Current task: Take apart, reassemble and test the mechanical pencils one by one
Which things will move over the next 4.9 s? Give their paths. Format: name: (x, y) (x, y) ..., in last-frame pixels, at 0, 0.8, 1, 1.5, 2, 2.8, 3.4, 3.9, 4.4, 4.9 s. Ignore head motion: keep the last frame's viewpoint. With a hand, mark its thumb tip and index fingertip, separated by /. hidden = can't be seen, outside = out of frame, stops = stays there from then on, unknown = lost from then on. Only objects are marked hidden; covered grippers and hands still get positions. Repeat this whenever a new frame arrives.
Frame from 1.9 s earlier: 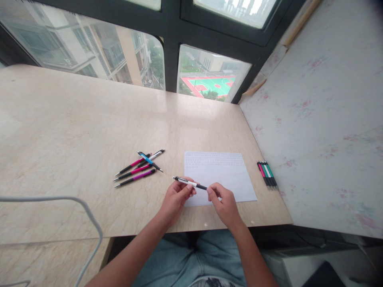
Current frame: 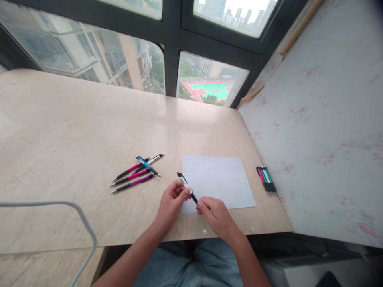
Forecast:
white mechanical pencil with black grip: (189, 190) (192, 188) (210, 189) (225, 188) (223, 186) (219, 179) (221, 179) (222, 179) (224, 178) (215, 174)
left hand: (190, 189)/(187, 189) (190, 187)/(189, 191) (186, 186)/(187, 188) (187, 197)/(192, 190) stops
right hand: (200, 203)/(199, 214) (196, 205)/(194, 204) (200, 200)/(201, 195) (214, 188)/(215, 188) (214, 183)/(210, 181) (216, 183)/(225, 169) (218, 183)/(235, 169) (219, 182)/(237, 170) (215, 169)/(215, 176) (203, 167)/(206, 176)

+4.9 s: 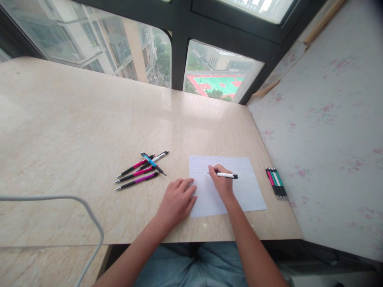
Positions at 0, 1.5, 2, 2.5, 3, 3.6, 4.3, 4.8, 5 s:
white mechanical pencil with black grip: (223, 175) (221, 175) (222, 175) (222, 175) (222, 174) (229, 173) stops
right hand: (210, 166)/(213, 177) (210, 167)/(212, 176) (211, 166)/(213, 176) (211, 166)/(213, 176) (212, 167)/(213, 177) (217, 164)/(218, 174) stops

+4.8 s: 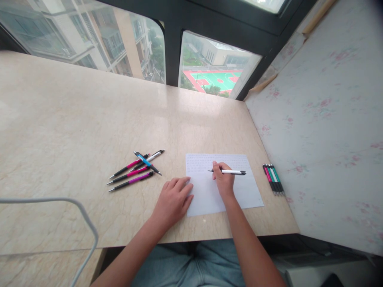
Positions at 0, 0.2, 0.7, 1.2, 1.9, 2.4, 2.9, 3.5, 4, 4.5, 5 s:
white mechanical pencil with black grip: (227, 171) (227, 171) (230, 172) (233, 172) (230, 186) (227, 190) (232, 190) (237, 187) (230, 189) (231, 189) (268, 179)
right hand: (215, 162)/(215, 175) (214, 163)/(215, 176) (216, 162)/(217, 171) (225, 161)/(216, 169) (222, 179)/(232, 169) (226, 185)/(233, 171) (227, 186)/(224, 182) (234, 188)/(233, 184) (235, 188)/(232, 186) (233, 193)/(231, 193) (269, 184)/(268, 183)

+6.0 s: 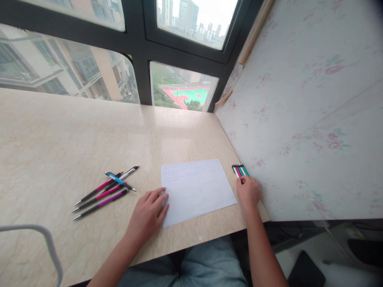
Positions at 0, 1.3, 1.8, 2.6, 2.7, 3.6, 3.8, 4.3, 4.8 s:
blue mechanical pencil: (120, 182) (120, 182) (120, 182) (120, 182) (120, 182) (133, 174) (169, 175) (170, 203) (164, 211)
left hand: (166, 204)/(169, 198) (165, 207)/(169, 200) (165, 207)/(169, 200) (165, 208)/(170, 201) (165, 208)/(169, 201) (164, 207)/(168, 197) (166, 207)/(168, 205) (174, 216)/(177, 204) (169, 211)/(171, 210)
right hand: (241, 179)/(241, 181) (212, 187)/(212, 189) (211, 191)/(212, 195) (208, 191)/(204, 191) (198, 190)/(193, 192) (147, 184)/(146, 187) (177, 188)/(177, 191) (183, 216)/(184, 216) (186, 208)/(185, 219)

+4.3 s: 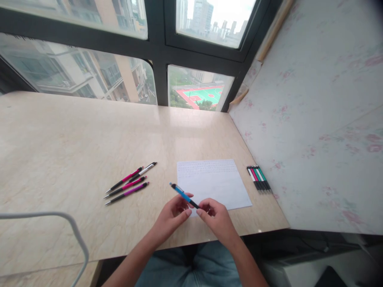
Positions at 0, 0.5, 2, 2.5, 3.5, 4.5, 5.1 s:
blue mechanical pencil: (186, 197) (181, 203) stops
left hand: (189, 209)/(192, 198) (185, 204)/(187, 204) (185, 203)/(186, 200) stops
right hand: (198, 210)/(199, 211) (201, 203)/(200, 213) (201, 202)/(199, 200) (202, 203)/(200, 202) (202, 204)/(198, 203) (205, 204)/(202, 202) (207, 199)/(202, 201)

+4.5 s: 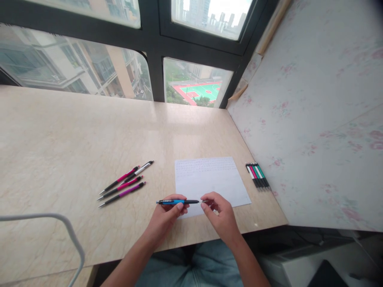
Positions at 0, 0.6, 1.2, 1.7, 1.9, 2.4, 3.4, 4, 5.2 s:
small silver pencil tip cone: (202, 202) (204, 199) (203, 197) (222, 191) (214, 190) (195, 177) stops
black pencil grip sleeve: (192, 202) (192, 201) (190, 199) (191, 198) (190, 198) (189, 199) (201, 200) (198, 176) (197, 179)
left hand: (184, 205)/(184, 200) (183, 204)/(183, 199) (181, 202)/(182, 198) (181, 201)/(181, 197) (182, 201)/(182, 197) (180, 201)/(181, 197) (180, 200)/(179, 196) (178, 199)/(179, 197) (182, 202)/(183, 201)
right hand: (204, 204)/(201, 202) (206, 199)/(201, 201) (206, 198)/(201, 198) (223, 190)/(222, 192) (216, 191)/(213, 190) (198, 180)/(194, 181) (205, 202)/(200, 201) (201, 178)/(199, 175) (194, 205)/(193, 209)

